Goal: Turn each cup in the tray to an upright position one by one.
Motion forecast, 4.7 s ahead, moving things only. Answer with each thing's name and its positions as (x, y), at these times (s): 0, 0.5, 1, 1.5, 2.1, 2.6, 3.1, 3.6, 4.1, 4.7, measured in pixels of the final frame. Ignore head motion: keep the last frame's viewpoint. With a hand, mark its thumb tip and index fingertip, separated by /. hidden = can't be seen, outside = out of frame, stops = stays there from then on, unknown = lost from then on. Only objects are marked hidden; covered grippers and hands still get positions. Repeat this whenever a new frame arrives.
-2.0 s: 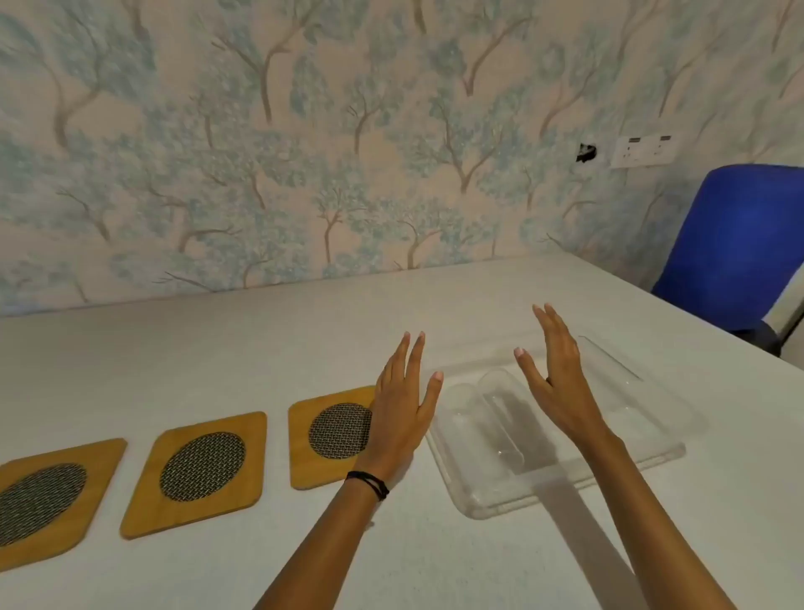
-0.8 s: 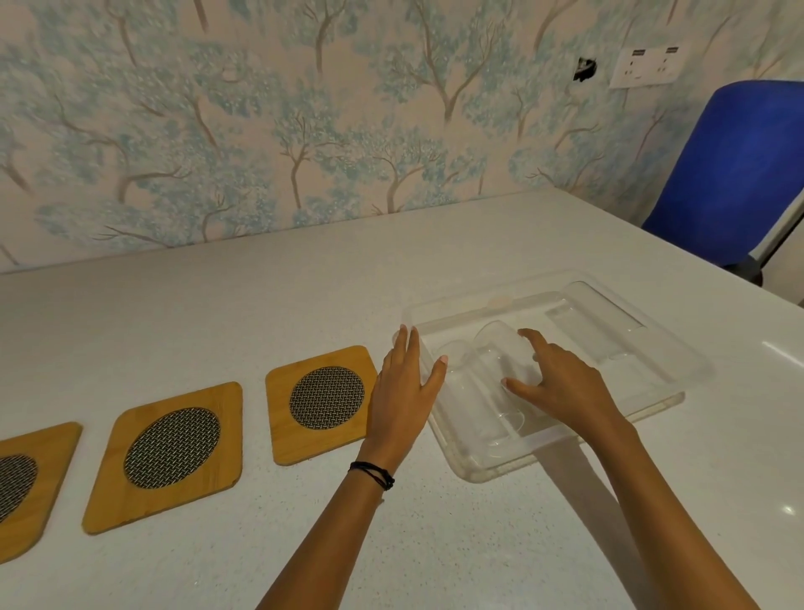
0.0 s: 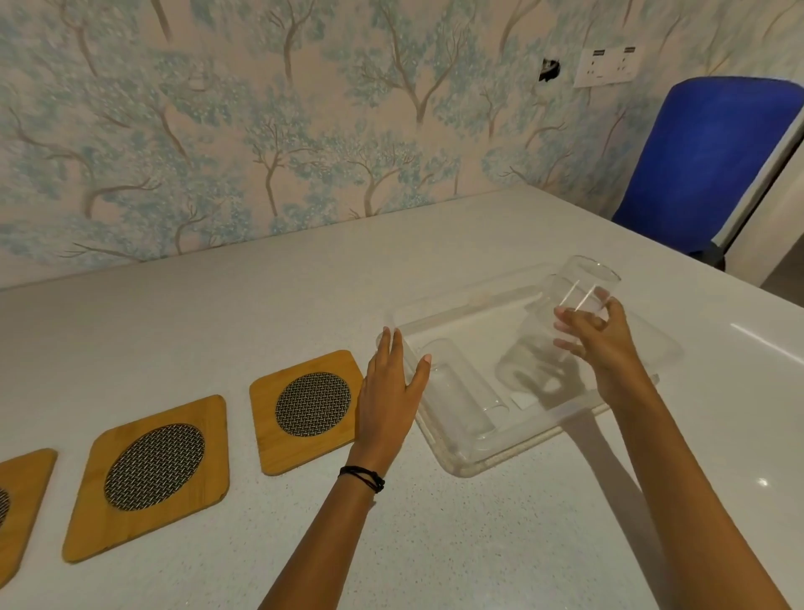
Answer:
clear glass cup: (568, 302) (547, 332) stops
clear glass cup: (457, 390) (457, 390) (457, 390) (457, 390) (469, 384) (470, 381) (470, 350) (469, 360) stops
left hand: (429, 356)/(394, 323) (429, 358)/(394, 323) (427, 358)/(393, 325) (421, 357)/(394, 325) (420, 357)/(393, 326) (421, 356)/(393, 326) (421, 357)/(393, 326) (422, 356)/(395, 327) (423, 357)/(413, 326) (424, 357)/(413, 327)
right hand: (556, 310)/(590, 288) (526, 350)/(567, 292) (525, 357)/(563, 299) (494, 315)/(487, 295) (426, 358)/(442, 342) (431, 356)/(449, 338) (443, 328)/(459, 301) (447, 344)/(462, 304) (511, 281)/(505, 256) (569, 303)/(570, 280)

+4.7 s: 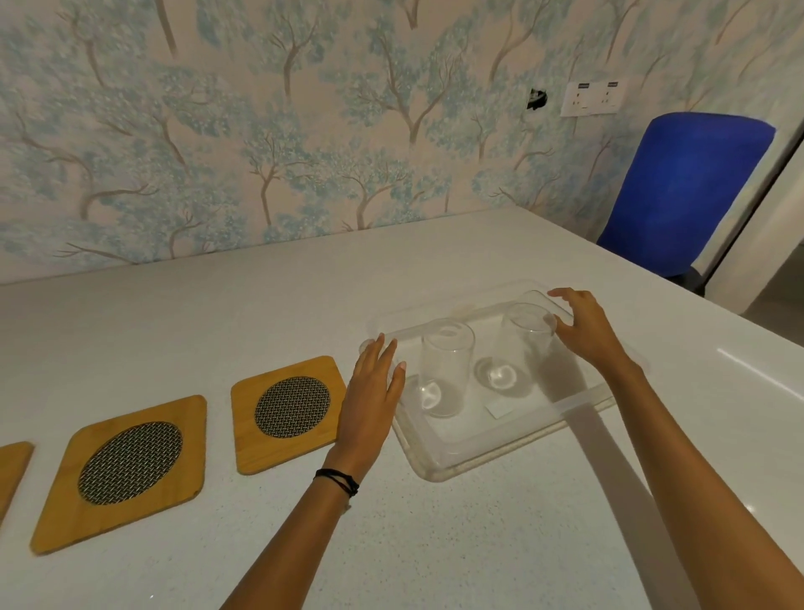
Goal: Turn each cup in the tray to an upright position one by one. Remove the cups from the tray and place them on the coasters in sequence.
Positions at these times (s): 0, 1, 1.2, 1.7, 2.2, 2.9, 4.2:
clear glass cup: hidden (553, 324) (563, 315) (572, 328) stops
left hand: (402, 364)/(394, 335) (400, 362)/(388, 334) (400, 363)/(390, 334) (401, 363)/(394, 335) (402, 364)/(394, 336) (400, 365)/(394, 338) (272, 421)/(262, 395)
right hand: (545, 317)/(547, 296) (530, 325)/(550, 300) (545, 312)/(582, 284) (554, 326)/(606, 285) (549, 332)/(601, 285) (599, 302)/(622, 281) (429, 362)/(446, 315)

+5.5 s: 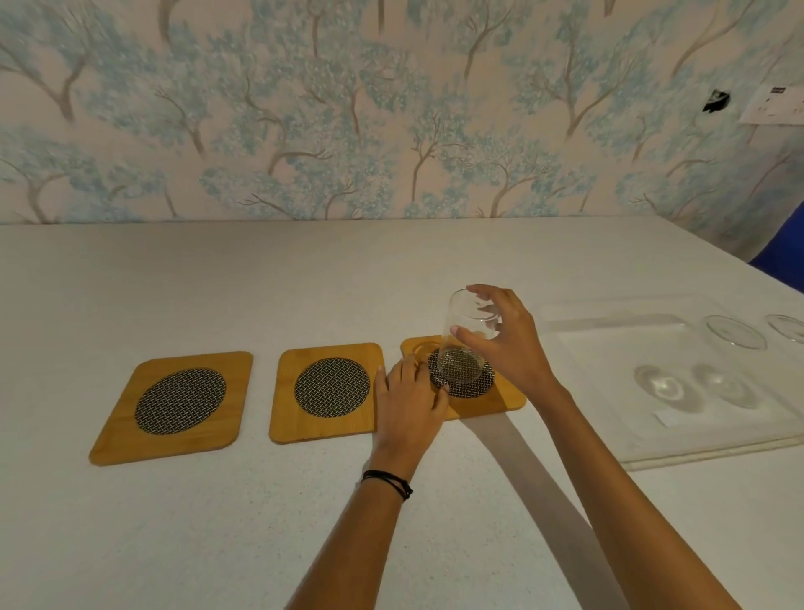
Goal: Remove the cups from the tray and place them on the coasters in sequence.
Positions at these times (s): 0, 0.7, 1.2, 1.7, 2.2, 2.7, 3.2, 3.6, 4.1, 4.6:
clear glass cup: (699, 362) (699, 362) (699, 362) (699, 362) (700, 362) (702, 360) (657, 336) (561, 353) (434, 364) (358, 356)
left hand: (442, 380)/(424, 351) (443, 385)/(429, 361) (532, 382)/(523, 373) (618, 390)/(581, 353) (619, 395)/(578, 353) (619, 406)/(576, 365) (523, 408)/(495, 375) (390, 411)/(373, 383) (305, 423)/(287, 394) (314, 422)/(300, 392)
right hand: (453, 329)/(467, 288) (506, 319)/(517, 280) (633, 319)/(639, 289) (706, 334)/(718, 306) (695, 344)/(713, 311) (699, 338)/(718, 307) (653, 322)/(675, 277) (550, 339)/(567, 288) (415, 354)/(422, 301) (335, 349)/(341, 304)

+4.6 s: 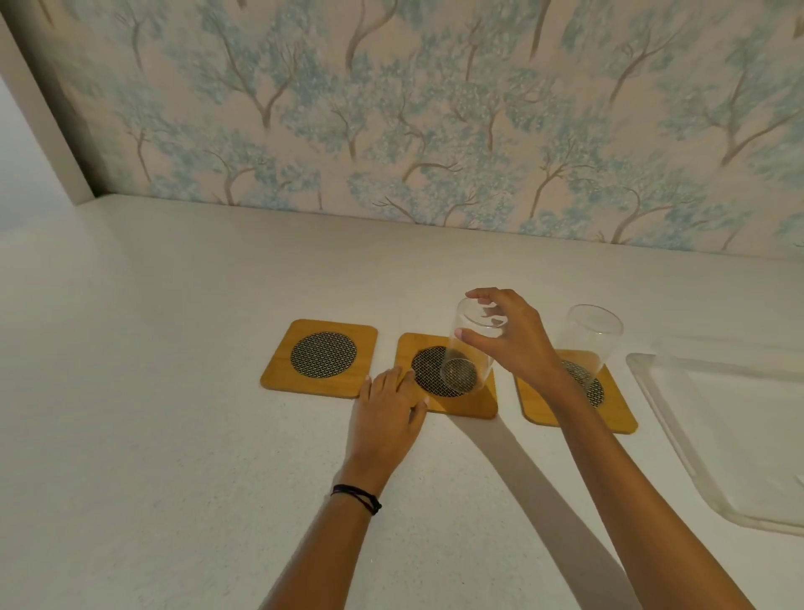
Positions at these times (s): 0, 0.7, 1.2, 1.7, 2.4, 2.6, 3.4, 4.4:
clear glass cup: (471, 345) (448, 341) stops
clear glass cup: outside outside outside outside outside outside outside (785, 402)
left hand: (423, 395)/(412, 368) (416, 387)/(410, 370) (519, 418)/(514, 395) (661, 450)/(663, 417) (733, 414)/(723, 378) (739, 419)/(714, 380) (747, 419)/(700, 372) (588, 429)/(595, 404)
right hand: (456, 332)/(466, 295) (443, 324)/(448, 293) (578, 353)/(561, 343) outside/(779, 395) outside outside outside outside

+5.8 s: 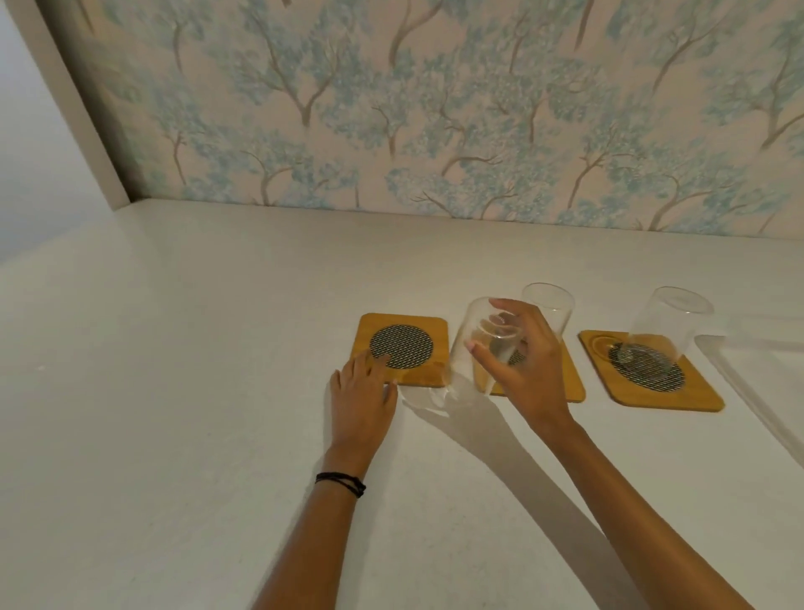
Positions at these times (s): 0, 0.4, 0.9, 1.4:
clear glass cup: (481, 346) (419, 317) (402, 315) (401, 315)
right hand: (467, 341)/(490, 303) (404, 306)/(424, 273) (385, 305)/(404, 272) (384, 303)/(395, 273)

